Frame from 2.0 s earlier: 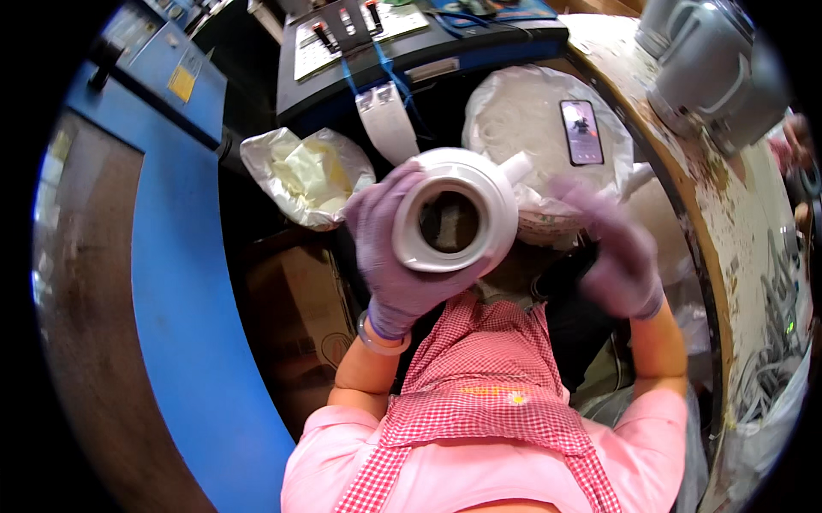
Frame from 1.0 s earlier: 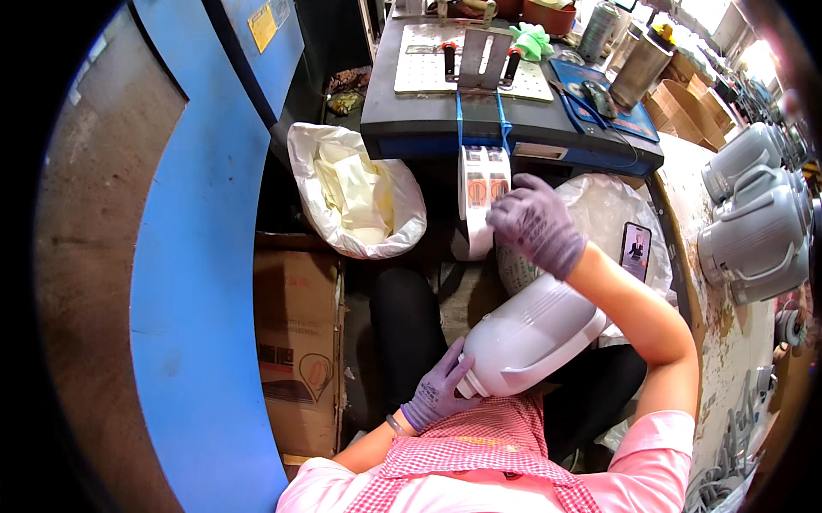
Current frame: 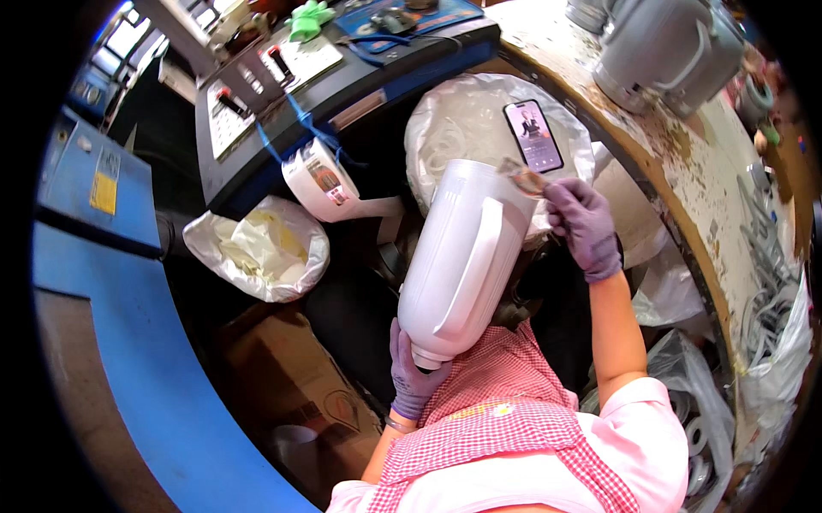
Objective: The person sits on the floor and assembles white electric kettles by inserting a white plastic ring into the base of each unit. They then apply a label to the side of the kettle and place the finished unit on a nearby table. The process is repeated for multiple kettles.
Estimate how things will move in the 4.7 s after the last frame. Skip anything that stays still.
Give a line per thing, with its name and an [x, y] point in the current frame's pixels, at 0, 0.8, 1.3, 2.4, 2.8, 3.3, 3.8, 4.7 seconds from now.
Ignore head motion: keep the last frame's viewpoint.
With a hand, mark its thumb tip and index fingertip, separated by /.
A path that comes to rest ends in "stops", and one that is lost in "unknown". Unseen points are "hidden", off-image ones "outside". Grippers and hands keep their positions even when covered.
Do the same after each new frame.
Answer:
white kettle body: [465, 260] [456, 267] [460, 264] outside [247, 33] [224, 47] stops
white kettle body: hidden [346, 453] [346, 453] [346, 453] [346, 453] [346, 453] [355, 449] [389, 282]
printed sticker label: [524, 178] [488, 188] [505, 193] hidden hidden hidden hidden hidden
left hand: [449, 355]/[404, 329] [448, 354]/[406, 328] [446, 355]/[411, 335] [400, 283]/[398, 279] [392, 275]/[388, 269] [385, 273]/[385, 264] [338, 438]/[345, 440] [348, 340]/[360, 291]
right hand: [553, 186]/[548, 189] [522, 196]/[534, 196] [490, 145]/[511, 171] outside [282, 18]/[290, 17] [281, 71]/[278, 26] [514, 253]/[497, 237] [491, 300]/[495, 258]

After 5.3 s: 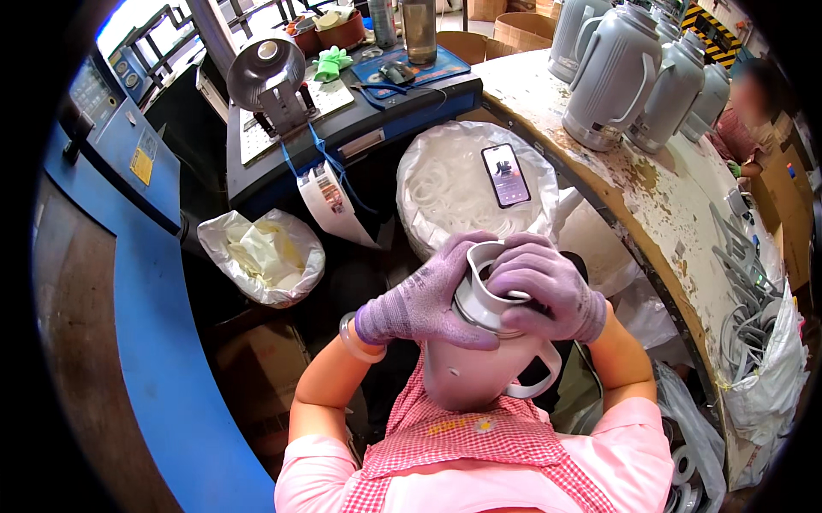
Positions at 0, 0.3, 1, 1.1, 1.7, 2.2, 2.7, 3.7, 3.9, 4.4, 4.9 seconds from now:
white kettle body: [482, 336] [488, 330] [385, 295] [363, 284] [387, 282] [418, 322] [414, 298] [394, 310] [380, 308] [404, 280] [398, 285]
printed sticker label: hidden hidden hidden hidden hidden hidden hidden hidden hidden [327, 185] [366, 201]
white plastic ring: hidden hidden hidden hidden [484, 155] [439, 286] [411, 298] [412, 319] [390, 345] hidden hidden
left hand: [490, 339]/[501, 240] [500, 337]/[516, 250] [353, 329]/[355, 255] [338, 325]/[328, 252] [406, 313]/[375, 259] [426, 362]/[433, 293] [443, 310]/[407, 259] [444, 334]/[399, 279] [422, 354]/[354, 306] [401, 376]/[359, 340] [398, 376]/[351, 342]
right hand: [499, 317]/[496, 290] [504, 308]/[521, 306] [520, 54]/[526, 45] [475, 127]/[475, 120] [485, 158]/[484, 156] [459, 293]/[438, 268] [440, 322]/[414, 305] [441, 305]/[428, 278] [495, 199]/[474, 200] [333, 186]/[328, 175] [394, 204]/[392, 193]

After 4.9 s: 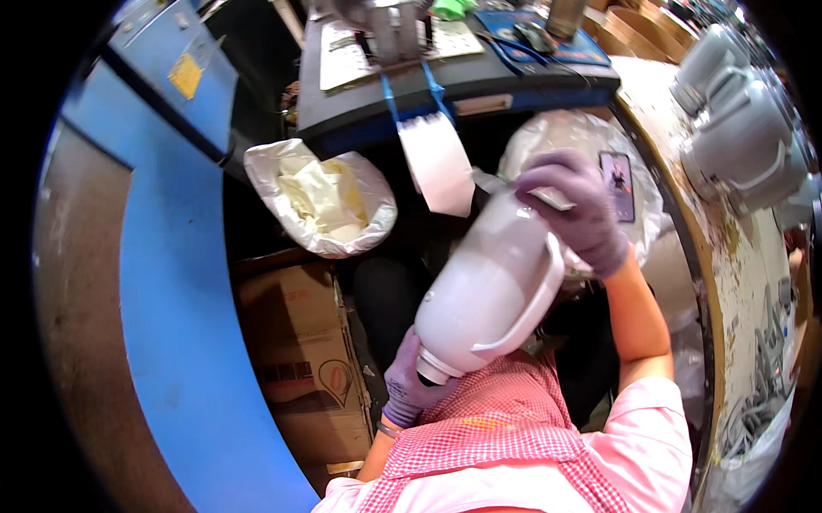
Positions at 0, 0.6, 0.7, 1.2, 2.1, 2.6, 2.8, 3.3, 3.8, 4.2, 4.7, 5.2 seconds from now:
white kettle body: [383, 10] [383, 10] [383, 10] [383, 10] [383, 10] [383, 10] outside [231, 188] [363, 226] [539, 368] [612, 398] [613, 416]
white kettle body: [491, 282] [463, 280] [461, 280] [459, 283] [440, 274] [588, 91] outside outside outside stops
printed sticker label: [495, 183] [530, 210] [531, 210] [529, 209] [504, 199] hidden hidden hidden hidden hidden hidden hidden
gray U-shaped carry handle: hidden hidden hidden hidden hidden hidden hidden hidden hidden hidden [740, 395] [590, 387]
left hand: [456, 373]/[419, 331] [446, 367]/[401, 326] [444, 365]/[399, 326] [444, 365]/[399, 326] [387, 353]/[345, 316] [336, 31]/[307, 24] [320, 2]/[328, 10] [301, 268]/[307, 255] [400, 362]/[378, 307] [436, 337]/[469, 220] [495, 415]/[450, 258] [556, 454]/[594, 426]
right hand: [526, 198]/[530, 186] [560, 220]/[553, 225] [559, 219]/[554, 224] [558, 218]/[553, 225] [580, 204]/[582, 170] [649, 175]/[637, 168] [630, 56]/[616, 74] outside [493, 160]/[443, 112] [542, 363]/[541, 298] [727, 411]/[732, 404] [633, 398]/[670, 331]

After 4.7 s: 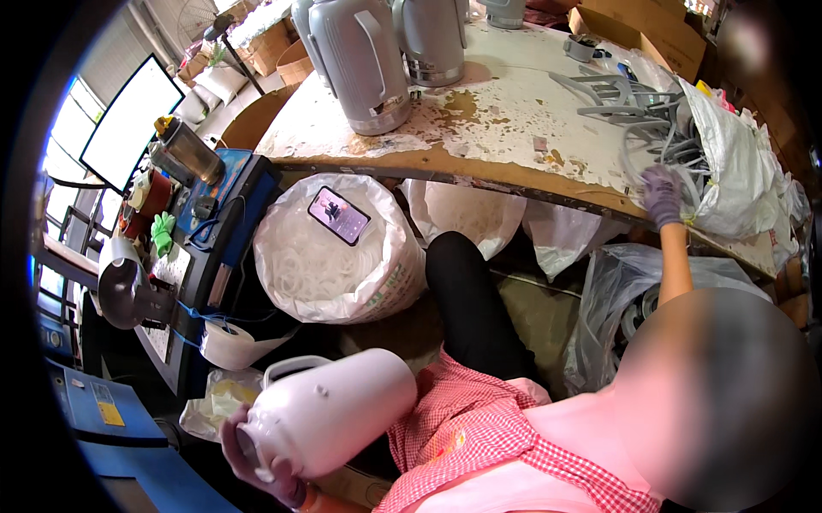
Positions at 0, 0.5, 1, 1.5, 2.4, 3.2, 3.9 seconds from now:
white kettle body: [331, 413] [372, 418] [326, 443] [390, 434] [393, 372] [342, 349] [295, 352]
gray U-shaped carry handle: [638, 160] [327, 413] [311, 302] [317, 335] [321, 490] [289, 462] [276, 473]
round kettle base with chrome band: hidden hidden hidden hidden hidden [638, 404] [483, 407]
left hand: [283, 470]/[221, 414] [410, 455]/[362, 433] [396, 476]/[288, 475] [324, 424]/[328, 399] [349, 425]/[299, 395] [284, 421]/[253, 420] [269, 428]/[253, 419]
right hand: [646, 184]/[643, 174] [395, 379]/[352, 316] [360, 307]/[377, 331] [389, 309]/[407, 350] [404, 405]/[378, 385] [622, 389]/[641, 379] [510, 408]/[487, 398]

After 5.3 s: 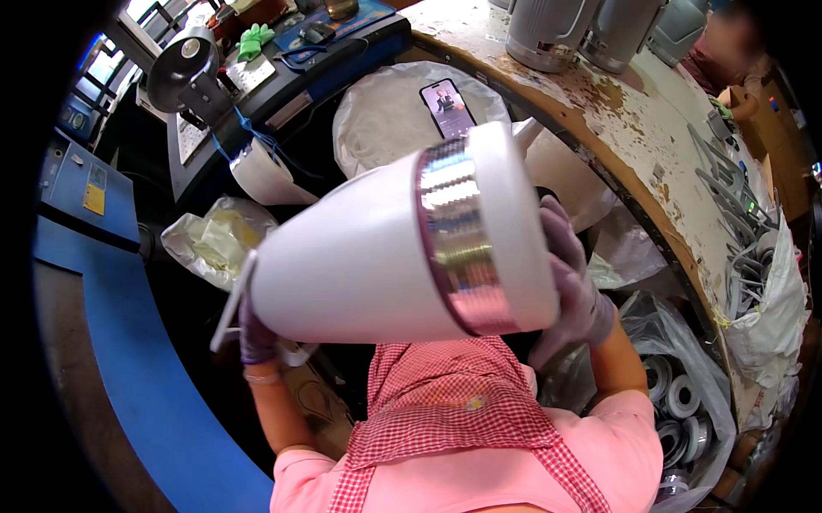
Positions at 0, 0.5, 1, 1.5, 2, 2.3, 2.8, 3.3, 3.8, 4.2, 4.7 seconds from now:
white kettle body: [385, 256] [381, 360] [409, 260] [639, 137] [657, 56] [636, 42] [650, 49] stops
gray U-shaped carry handle: [231, 305] [198, 289] [263, 315] [713, 202] hidden hidden hidden hidden hidden hidden hidden
round kettle base with chrome band: [488, 231] [514, 343] [518, 318] [552, 210] [597, 112] [610, 91] [638, 95] stops
bunch of gray carry handles: [732, 199] [732, 199] [732, 199] [732, 199] [732, 199] [732, 199] [741, 189] [739, 195] [757, 242] [746, 278] [746, 278]
left hand: [279, 290]/[262, 263] [239, 423]/[217, 379] [230, 282]/[250, 245] [484, 306]/[472, 210] [313, 283]/[314, 259] [330, 264]/[333, 244] [355, 264]/[355, 246] [393, 263]/[396, 241] [390, 255]/[395, 234] [391, 252]/[403, 231] [387, 262]/[399, 243]
right hand: [525, 340]/[531, 244] [460, 294]/[471, 304] [542, 271]/[510, 236] [714, 223]/[684, 178] [691, 106]/[686, 100] [625, 57]/[637, 60] [692, 163]/[718, 162] [698, 200]/[703, 200] [716, 264]/[730, 262] [709, 399]/[711, 398] [667, 487]/outside

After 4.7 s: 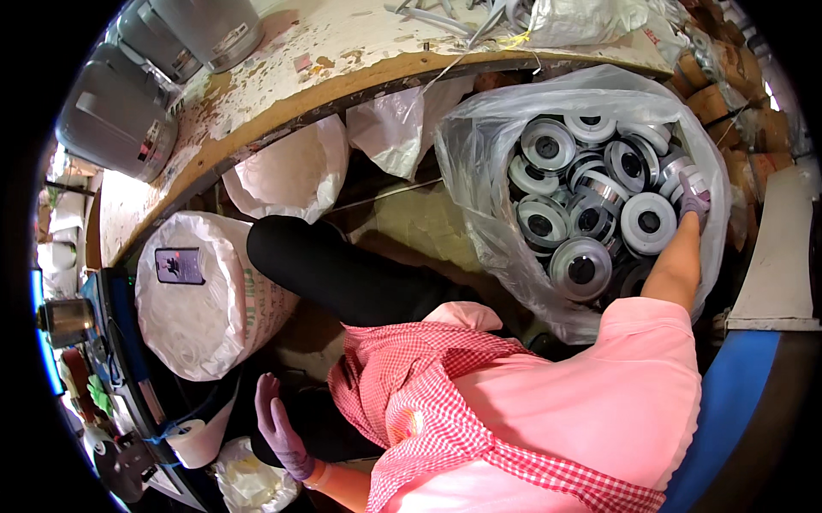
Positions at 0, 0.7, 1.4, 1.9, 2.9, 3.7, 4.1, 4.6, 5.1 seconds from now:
white kettle body: hidden hidden hidden hidden [407, 481] [450, 462] [323, 461] [306, 371] [333, 349]
round kettle base with chrome band: [687, 183] [611, 147] [556, 141] [556, 141] hidden hidden hidden hidden hidden
clear plastic bag of kettle bases: [591, 199] [591, 199] [606, 213] [602, 197] [549, 167] [483, 192] stops
left hand: [271, 400]/[264, 376] [258, 388]/[254, 364] [232, 425]/[230, 399] [235, 434]/[235, 405] outside/[290, 509] [455, 475]/[464, 462] [351, 502]/[324, 482] [234, 452]/[202, 385] [269, 416]/[216, 353]
right hand: [684, 177]/[712, 200] [582, 165]/[593, 152] [715, 216]/[729, 226] [668, 199]/[688, 194] [493, 150]/[496, 136] [296, 287]/[272, 291] [301, 426]/[268, 422] [242, 416]/[178, 383] [257, 411]/[253, 397]

